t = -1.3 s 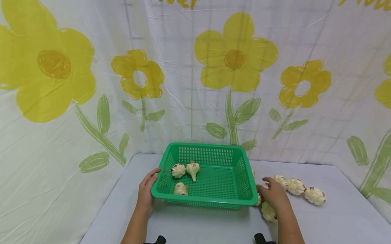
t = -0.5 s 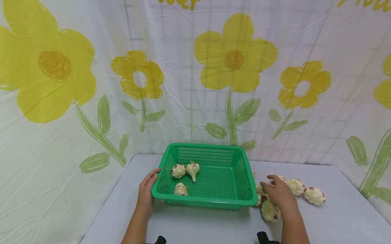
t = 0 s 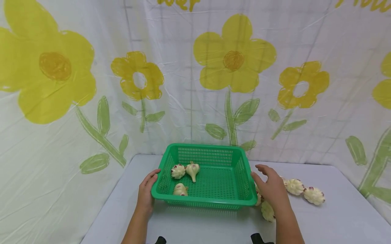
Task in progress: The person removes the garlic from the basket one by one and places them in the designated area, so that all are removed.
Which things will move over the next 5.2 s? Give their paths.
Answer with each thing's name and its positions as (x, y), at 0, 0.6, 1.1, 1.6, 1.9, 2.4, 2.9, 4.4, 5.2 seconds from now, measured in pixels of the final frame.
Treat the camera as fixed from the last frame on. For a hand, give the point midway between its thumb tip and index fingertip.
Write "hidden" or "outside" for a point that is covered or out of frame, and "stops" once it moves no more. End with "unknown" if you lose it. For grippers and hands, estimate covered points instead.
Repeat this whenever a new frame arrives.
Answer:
white garlic bulb: (180, 190) (180, 190) (180, 190) (180, 190) (180, 190) (180, 190) (179, 190) (180, 183) (242, 177)
right hand: (252, 169) (224, 177) (218, 180) (211, 184) (206, 184) (189, 184) (180, 190) (172, 184) (231, 173)

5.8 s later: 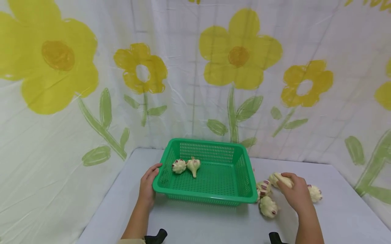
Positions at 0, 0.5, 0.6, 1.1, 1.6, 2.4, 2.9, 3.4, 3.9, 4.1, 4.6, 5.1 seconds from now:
white garlic bulb: (286, 182) (289, 194) (289, 195) (288, 198) stops
white garlic bulb: (194, 165) (194, 165) (194, 165) (194, 165) (194, 165) (194, 165) (194, 165) (194, 165) (191, 166) (190, 167) (189, 181) (188, 168)
right hand: (278, 177) (282, 192) (283, 193) (284, 189) (283, 187) (234, 174) (210, 175) (192, 174) (182, 171) (183, 173) (184, 183) (183, 168)

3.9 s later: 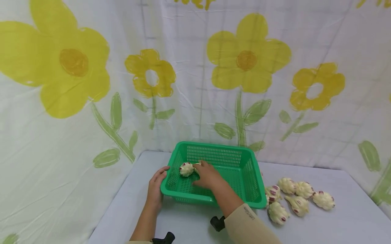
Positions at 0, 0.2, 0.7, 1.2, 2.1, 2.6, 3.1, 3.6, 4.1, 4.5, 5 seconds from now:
white garlic bulb: (198, 169) (197, 170) (196, 184) (196, 171) (249, 174) (296, 174) (333, 199) (327, 202) (321, 205) stops
right hand: (189, 174) (191, 176) (192, 186) (191, 171) (245, 171) (293, 172) (333, 194) (326, 198) (320, 198) (321, 197) (325, 196)

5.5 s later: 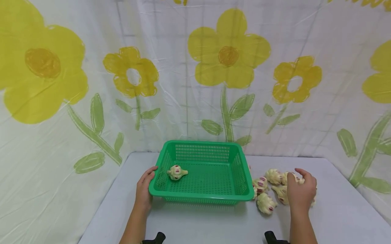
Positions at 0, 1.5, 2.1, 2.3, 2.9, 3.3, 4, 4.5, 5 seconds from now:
white garlic bulb: (176, 173) (176, 173) (175, 172) (175, 172) (174, 174) (174, 177) (176, 186) (178, 185) (178, 184)
right hand: (291, 171) (184, 174) (171, 177) (170, 179) (169, 182) (169, 182) (170, 189) stops

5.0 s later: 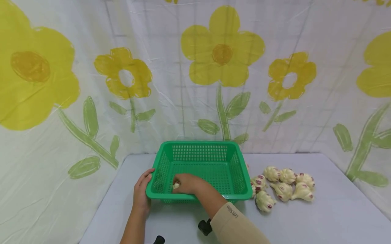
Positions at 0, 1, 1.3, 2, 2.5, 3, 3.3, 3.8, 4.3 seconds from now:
white garlic bulb: (177, 186) (175, 177) (178, 176) (213, 172) (228, 172) (254, 167) (281, 173) (289, 182) (286, 185)
right hand: (170, 189) (166, 179) (169, 175) (205, 170) (225, 174) (251, 163) (276, 169) (282, 177) (278, 181)

